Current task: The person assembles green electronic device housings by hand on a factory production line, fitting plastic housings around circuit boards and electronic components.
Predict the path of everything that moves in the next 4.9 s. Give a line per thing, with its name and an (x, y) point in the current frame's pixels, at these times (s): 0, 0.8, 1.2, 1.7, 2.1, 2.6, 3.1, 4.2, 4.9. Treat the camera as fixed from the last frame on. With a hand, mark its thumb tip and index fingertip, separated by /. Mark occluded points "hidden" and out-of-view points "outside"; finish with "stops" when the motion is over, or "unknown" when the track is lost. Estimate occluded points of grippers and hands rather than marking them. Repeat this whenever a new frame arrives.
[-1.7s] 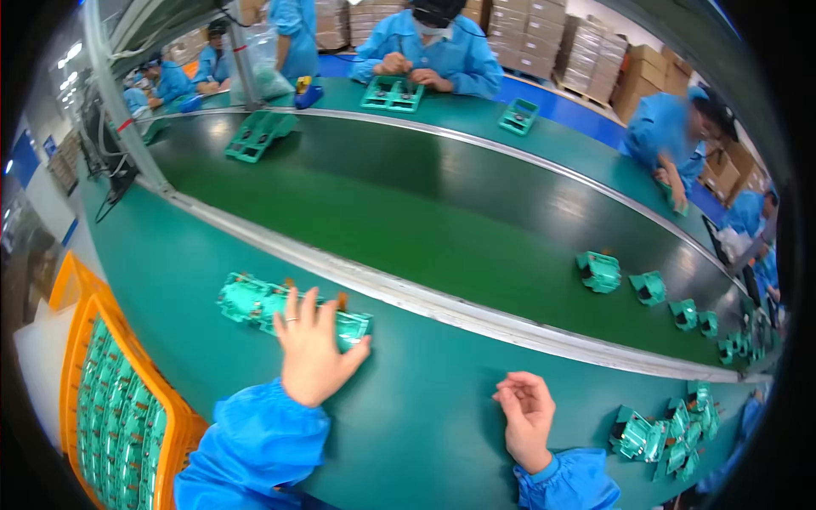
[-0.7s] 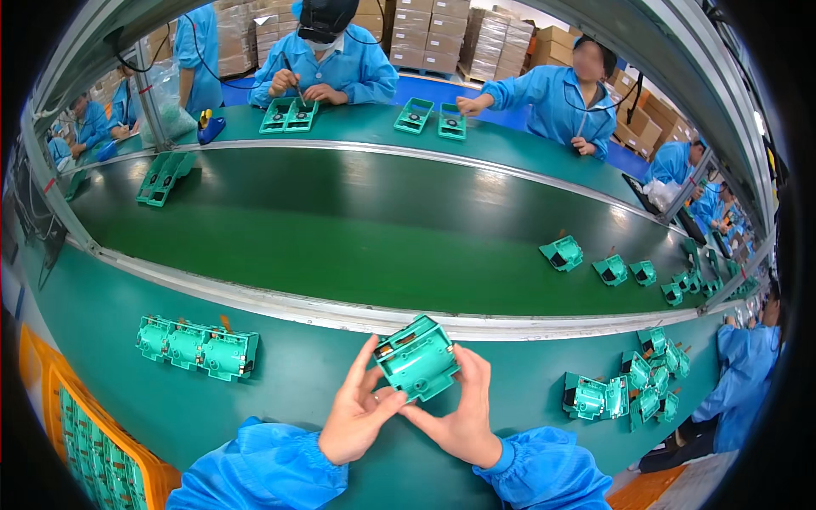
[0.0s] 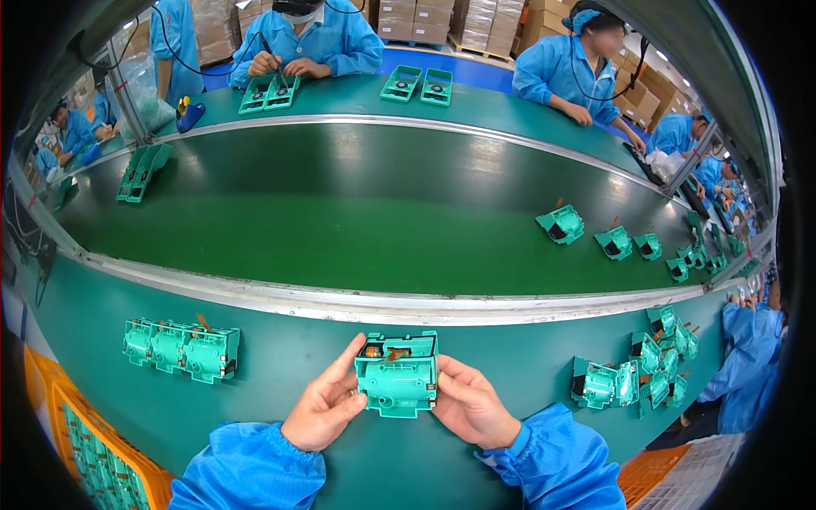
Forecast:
green plastic housing: (398, 375) (357, 385) (346, 391) (262, 356) (242, 347) stops
green plastic housing: (561, 224) (561, 224) (561, 224) (561, 224) (549, 224) (511, 230) (408, 362) (406, 376) (398, 407)
left hand: (369, 399)/(361, 340) (330, 390)/(358, 345) (325, 394)/(343, 338) (295, 366)/(253, 330) (268, 349)/(223, 313) (393, 392)/(383, 352) (388, 388)/(363, 332) (415, 424)/(369, 340) (337, 400)/(402, 374)
right hand: (439, 379)/(415, 357) (429, 413)/(427, 391) (430, 398)/(430, 386) (435, 389)/(434, 378) (524, 239)/(560, 211) (497, 250)/(545, 219) (448, 404)/(469, 339) (436, 417)/(427, 387) (416, 460)/(451, 382)

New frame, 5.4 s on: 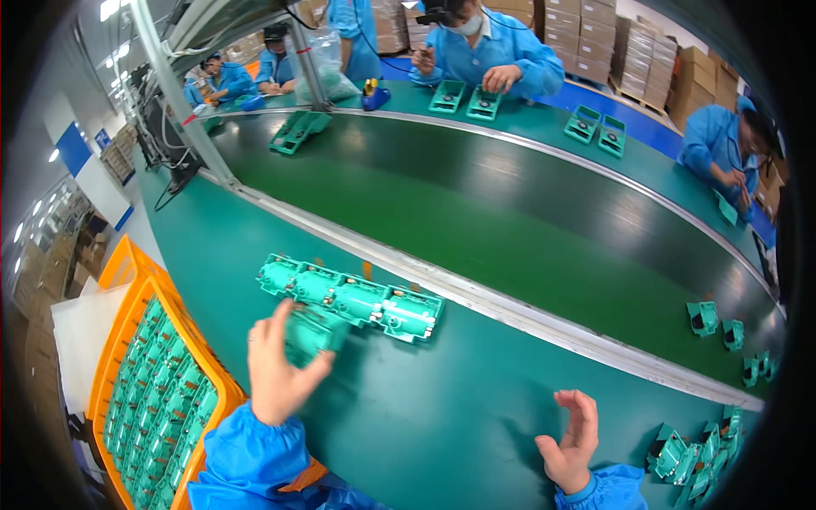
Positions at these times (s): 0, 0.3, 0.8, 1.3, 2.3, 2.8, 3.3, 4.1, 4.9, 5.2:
green plastic housing: (314, 334) (238, 314) (250, 312) stops
green plastic housing: (702, 317) (702, 317) (702, 317) (702, 317) (702, 317) (702, 317) (684, 308) (639, 360) (580, 382) (579, 381)
green plastic housing: hidden hidden (653, 399) (653, 399) (697, 392) (696, 416) stops
left hand: (325, 361)/(293, 310) (243, 327)/(218, 295) (304, 333)/(299, 307) (504, 418)/(501, 411) (494, 418)/(506, 405) (500, 417)/(510, 404) (497, 425)/(507, 411) (508, 403)/(513, 358) (500, 386)/(522, 374) (502, 395)/(523, 369)
right hand: (534, 442)/(574, 390) (563, 383)/(585, 349) (545, 351)/(560, 327) (530, 426)/(543, 402) (624, 399)/(658, 382) (672, 383)/(684, 375) (653, 303)/(689, 287) (552, 354)/(586, 323) (567, 410)/(558, 378) (562, 409)/(555, 378)

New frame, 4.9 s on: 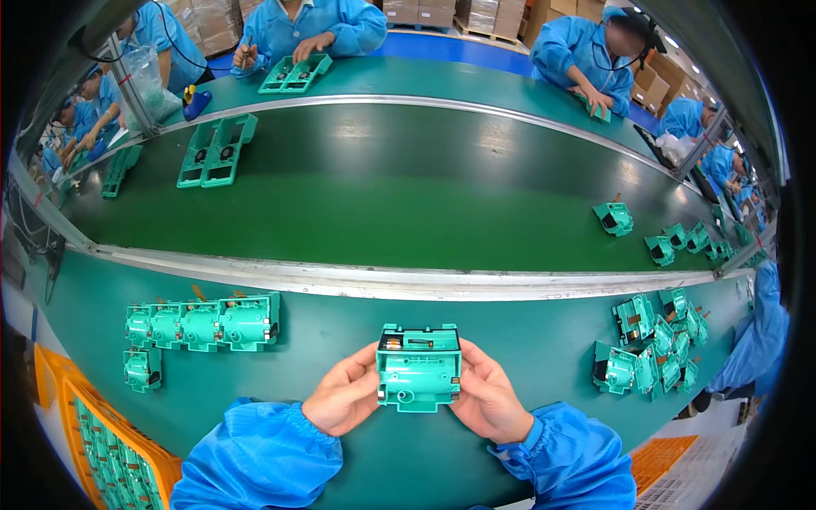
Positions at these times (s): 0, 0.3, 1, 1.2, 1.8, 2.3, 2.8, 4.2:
green plastic housing: (418, 367) (418, 369) (421, 366) (415, 363) (402, 402) (374, 413) (178, 369) (168, 375)
green plastic housing: (613, 218) (613, 218) (613, 218) (613, 218) (613, 218) (613, 218) (613, 218) (402, 340)
left hand: (376, 367)/(401, 344) (379, 377)/(400, 339) (419, 409)/(393, 330) (419, 414)/(376, 326) (341, 392)/(414, 381) (328, 430)/(368, 368) (195, 390)/(163, 361) (395, 376)/(406, 340)
right hand: (463, 370)/(443, 337) (458, 371)/(439, 337) (447, 392)/(443, 353) (445, 404)/(442, 371) (412, 450)/(447, 365) (424, 432)/(450, 359) (433, 414)/(440, 378) (415, 390)/(461, 324)

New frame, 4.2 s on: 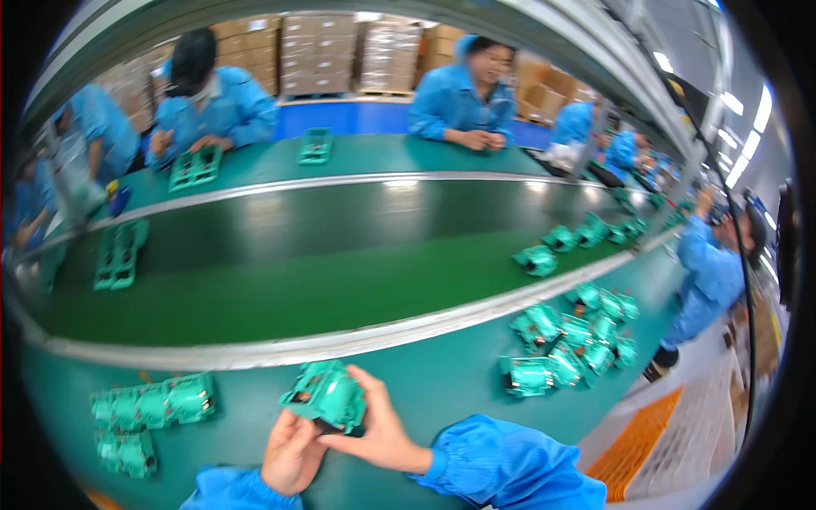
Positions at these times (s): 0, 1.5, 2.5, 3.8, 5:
green plastic housing: (325, 397) (316, 390) (323, 388) (310, 407) (165, 460)
left hand: (308, 420)/(312, 391) (303, 418)/(309, 383) (307, 419)/(300, 376) (318, 438)/(295, 383) (318, 458)/(297, 420)
right hand: (328, 429)/(351, 369) (362, 394)/(344, 374) (364, 397)/(353, 374) (354, 425)/(344, 398) (444, 302)/(453, 272)

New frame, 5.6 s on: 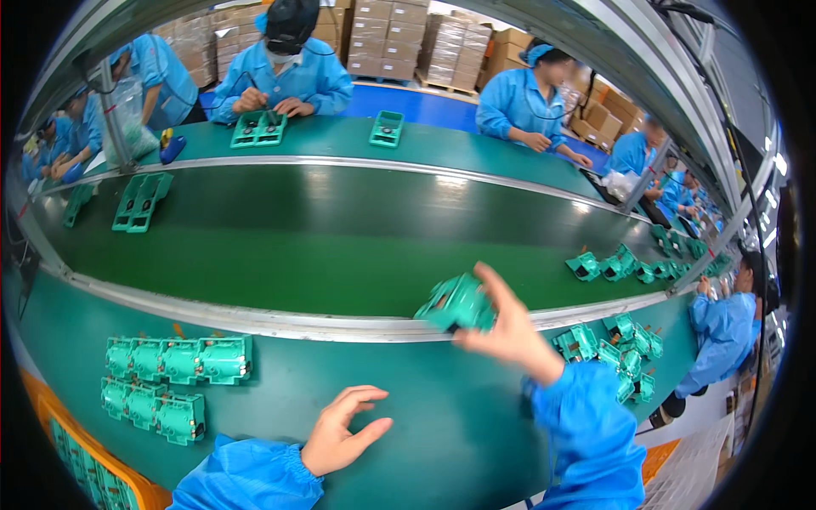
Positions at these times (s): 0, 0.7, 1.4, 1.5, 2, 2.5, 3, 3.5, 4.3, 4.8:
green plastic housing: (456, 306) (376, 391) (378, 391) (377, 391) (383, 391) (373, 386) (360, 392) (376, 409) (217, 420) (227, 412)
left hand: (385, 423)/(381, 393) (342, 395)/(366, 379) (359, 421)/(366, 379) (358, 421)/(366, 379) (359, 419)/(370, 382) (381, 435)/(348, 366) (350, 422)/(348, 377) (352, 426)/(356, 386) (299, 423)/(242, 394) (414, 435)/(415, 417)
right hand: (461, 338)/(482, 269) (420, 395)/(399, 368) (419, 397)/(399, 374) (418, 398)/(399, 374) (418, 398)/(401, 372) (404, 418)/(393, 393) (403, 423)/(400, 396) (411, 406)/(418, 379) (423, 379)/(423, 363) (416, 421)/(409, 393)

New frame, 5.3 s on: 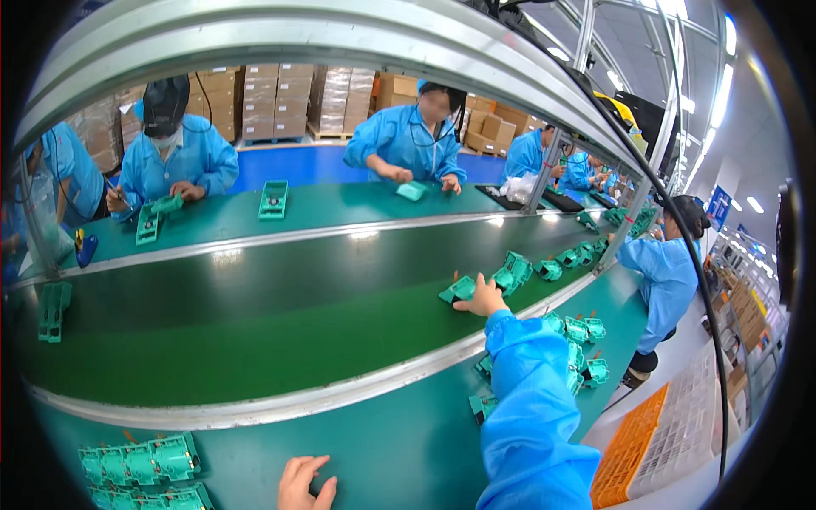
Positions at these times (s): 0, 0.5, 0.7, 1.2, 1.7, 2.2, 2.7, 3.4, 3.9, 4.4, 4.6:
green plastic housing: (460, 291) (388, 314) (329, 455) (301, 459) (304, 456) (308, 459) (321, 464) (299, 478) (326, 482) (250, 496) (236, 499)
left hand: (332, 480)/(328, 459) (331, 482)/(327, 462) (325, 491)/(320, 468) (277, 466)/(294, 445) (305, 486)/(291, 443) (306, 486)/(301, 450) (317, 497)/(291, 451) (255, 483)/(315, 460) (311, 505)/(308, 465) outside/(157, 481) unknown
right hand: (455, 310)/(482, 275) (394, 344)/(408, 303) (340, 482)/(344, 407) (350, 448)/(326, 434) (354, 450)/(330, 432) (349, 452)/(326, 442) (358, 454)/(334, 443) outside/(331, 445) (350, 507)/(342, 428) outside/(272, 482) outside/(239, 490)

